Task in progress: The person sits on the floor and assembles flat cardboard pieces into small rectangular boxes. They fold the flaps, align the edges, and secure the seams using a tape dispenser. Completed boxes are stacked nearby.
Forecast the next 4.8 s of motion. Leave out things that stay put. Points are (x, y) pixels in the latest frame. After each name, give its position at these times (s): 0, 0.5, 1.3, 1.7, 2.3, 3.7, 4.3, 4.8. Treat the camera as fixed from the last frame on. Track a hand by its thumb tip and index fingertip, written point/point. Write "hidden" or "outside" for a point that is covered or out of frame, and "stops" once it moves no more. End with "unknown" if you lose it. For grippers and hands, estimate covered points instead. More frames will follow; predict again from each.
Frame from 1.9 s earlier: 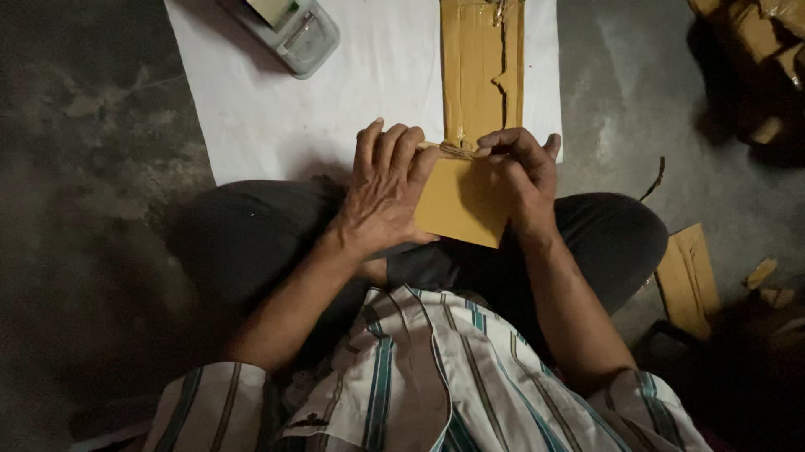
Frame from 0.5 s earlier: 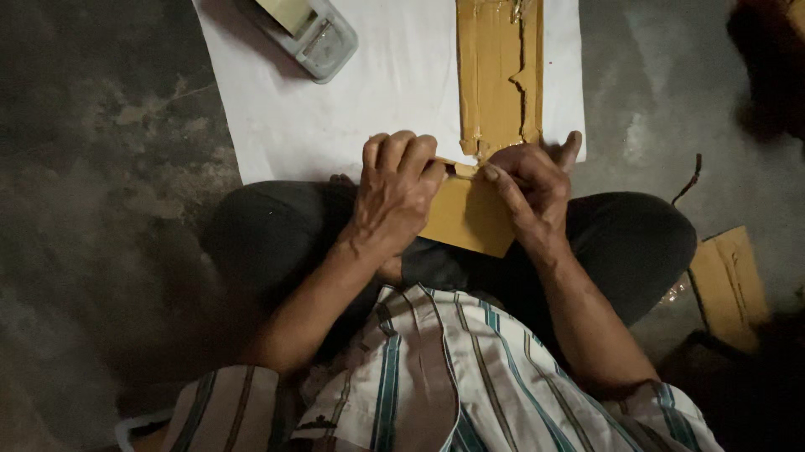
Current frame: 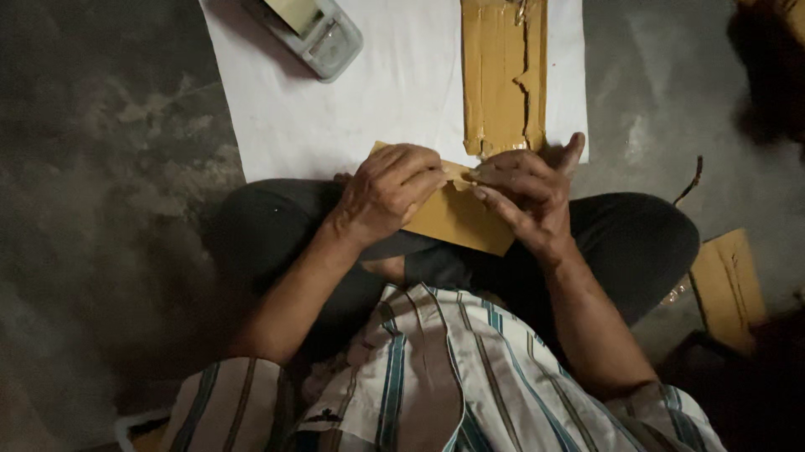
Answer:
small flat brown cardboard box: (443, 198) (447, 201) (450, 192) (443, 191) (444, 185) (442, 173) (387, 91) (328, 70)
left hand: (435, 187)/(436, 177) (440, 182)/(455, 159) (442, 248)/(475, 149) (442, 233)/(475, 142) (443, 219)/(473, 147) (437, 227)/(471, 132) (392, 86)/(373, 83) (345, 70)/(307, 40)
right hand: (479, 191)/(476, 178) (482, 184)/(479, 170) (535, 182)/(526, 164) (500, 196)/(501, 169) (498, 197)/(521, 129) (513, 163)/(509, 143) outside outside

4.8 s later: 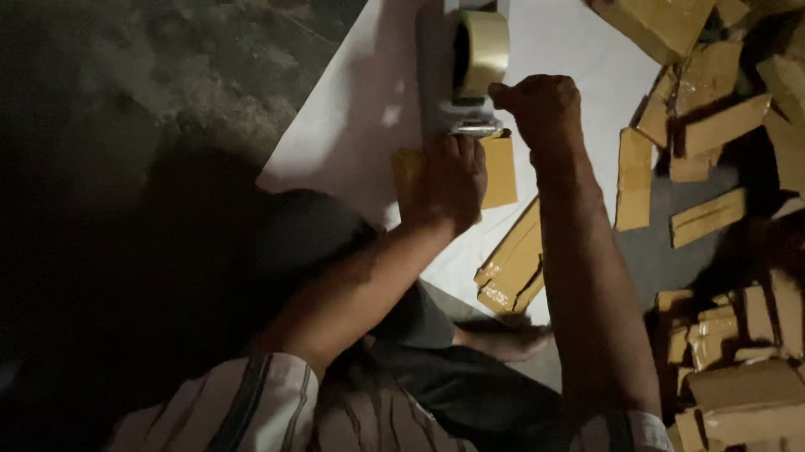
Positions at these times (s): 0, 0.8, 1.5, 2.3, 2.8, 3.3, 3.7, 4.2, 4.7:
small flat brown cardboard box: (455, 180) (441, 203) (426, 210) (449, 228) (447, 229) (447, 230) (446, 229) (443, 222) (449, 225)
left hand: (467, 193)/(462, 149) (461, 193)/(455, 173) (436, 219)/(438, 197) (412, 254)/(448, 198) (412, 246)/(442, 196) (412, 250)/(446, 193) (412, 251)/(443, 195) (411, 245)/(449, 198) (422, 254)/(454, 199)
right hand: (495, 94)/(501, 107) (467, 147)/(470, 146) (518, 167)/(519, 162) (507, 248)/(505, 245) (481, 204)/(478, 201) (486, 193)/(485, 195) (464, 201)/(471, 196) (463, 199)/(487, 182) (489, 224)/(487, 207)

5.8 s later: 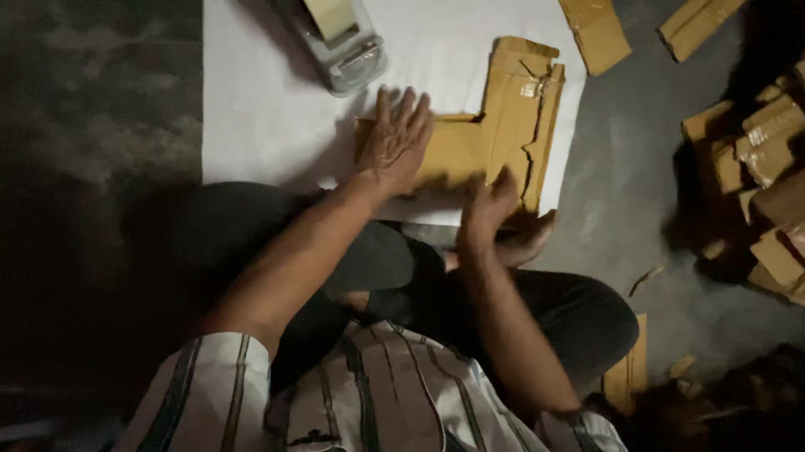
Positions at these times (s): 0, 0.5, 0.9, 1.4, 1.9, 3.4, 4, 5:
small flat brown cardboard box: (421, 152) (420, 157) (395, 155) stops
left hand: (413, 183)/(435, 105) (438, 201)/(461, 110) (439, 188)/(451, 102) (430, 193)/(443, 104) (430, 194)/(438, 100) (420, 204)/(459, 131) (424, 202)/(448, 117) (432, 197)/(453, 122)
right hand: (479, 175)/(503, 163) (463, 173)/(476, 162) (449, 171)/(462, 155) (457, 141)/(473, 119) (455, 129)/(455, 116) (472, 132)/(466, 124) (481, 130)/(479, 128) (470, 117)/(470, 109)

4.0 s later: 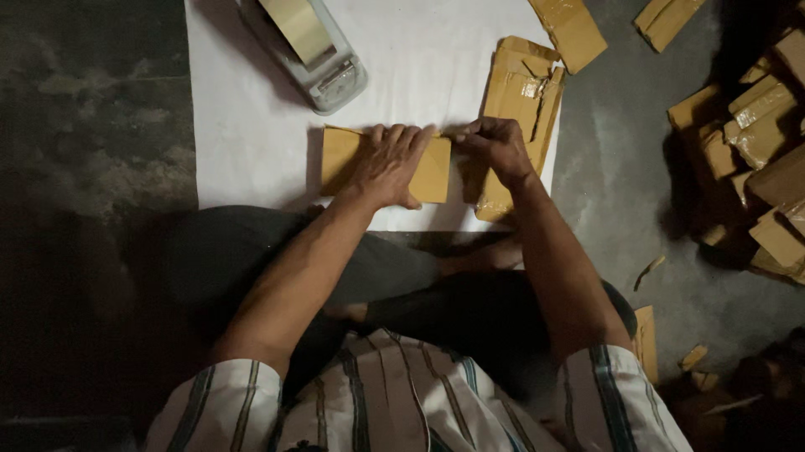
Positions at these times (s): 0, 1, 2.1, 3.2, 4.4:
small flat brown cardboard box: (386, 164) (385, 164) (371, 129) (371, 141) (379, 155)
left hand: (415, 211)/(428, 127) (422, 205)/(434, 131) (415, 153)/(399, 81) (414, 160)/(403, 109) (419, 203)/(434, 126)
right hand: (461, 136)/(459, 134) (450, 125)/(449, 117) (351, 50)/(361, 51) (378, 73)/(387, 80) (472, 124)/(473, 124)

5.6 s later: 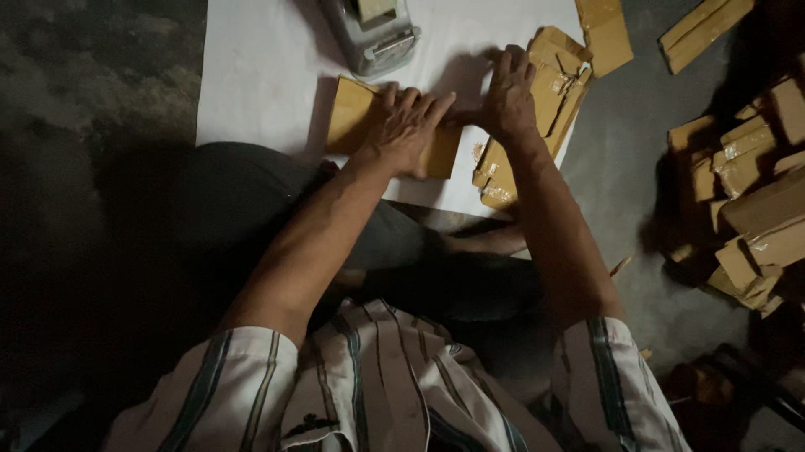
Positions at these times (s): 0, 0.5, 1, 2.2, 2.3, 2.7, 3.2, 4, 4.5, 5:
small flat brown cardboard box: (394, 129) (397, 129) (396, 127) (430, 128) (438, 126) (440, 131) (442, 138) (438, 138) (422, 122) (418, 101)
left hand: (419, 183)/(446, 94) (420, 180)/(451, 86) (425, 176)/(445, 88) (409, 134)/(328, 104) (423, 144)/(364, 120) (446, 146)/(442, 137) (369, 113)/(322, 103) (418, 182)/(446, 98) (409, 155)/(428, 74) (423, 145)/(423, 48)
right hand: (449, 121)/(490, 51) (459, 114)/(458, 102) (453, 115)/(460, 89) (437, 178)/(476, 103) (439, 181)/(467, 121) (488, 162)/(466, 156) (536, 94)/(547, 80) (442, 166)/(459, 94) (438, 48)/(448, 32) (403, 12)/(432, 14)

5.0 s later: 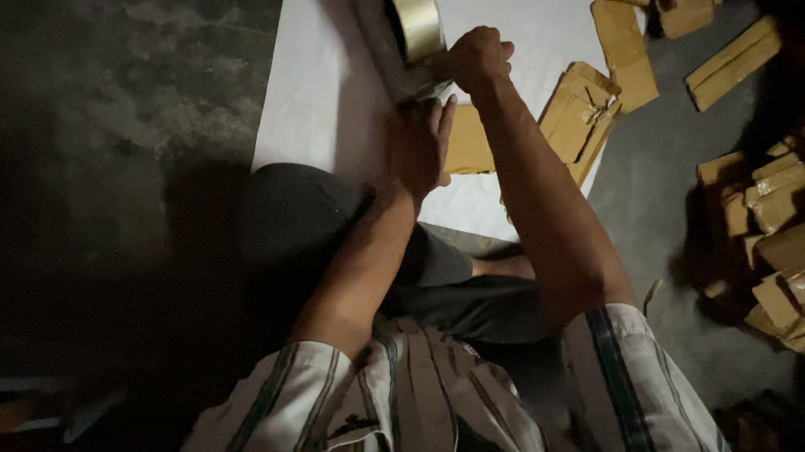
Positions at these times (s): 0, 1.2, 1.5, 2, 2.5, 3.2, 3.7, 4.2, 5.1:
small flat brown cardboard box: (443, 141) (434, 145) (440, 142) (449, 149) (457, 151) (461, 149) (473, 145) (474, 164) (493, 176)
left hand: (446, 181)/(449, 93) (436, 186)/(447, 123) (434, 184)/(444, 101) (452, 192)/(443, 104) (457, 190)/(443, 106) (460, 188)/(450, 109) (478, 191)/(463, 110) (485, 208)/(485, 125) (483, 230)/(501, 135)
right hand: (430, 59)/(457, 60) (446, 100)/(448, 104) (494, 123)/(493, 121) (484, 185)/(479, 192) (484, 180)/(476, 187) (482, 174)/(488, 195) (494, 178)/(485, 178) (528, 187)/(512, 177) (553, 189)/(537, 189)

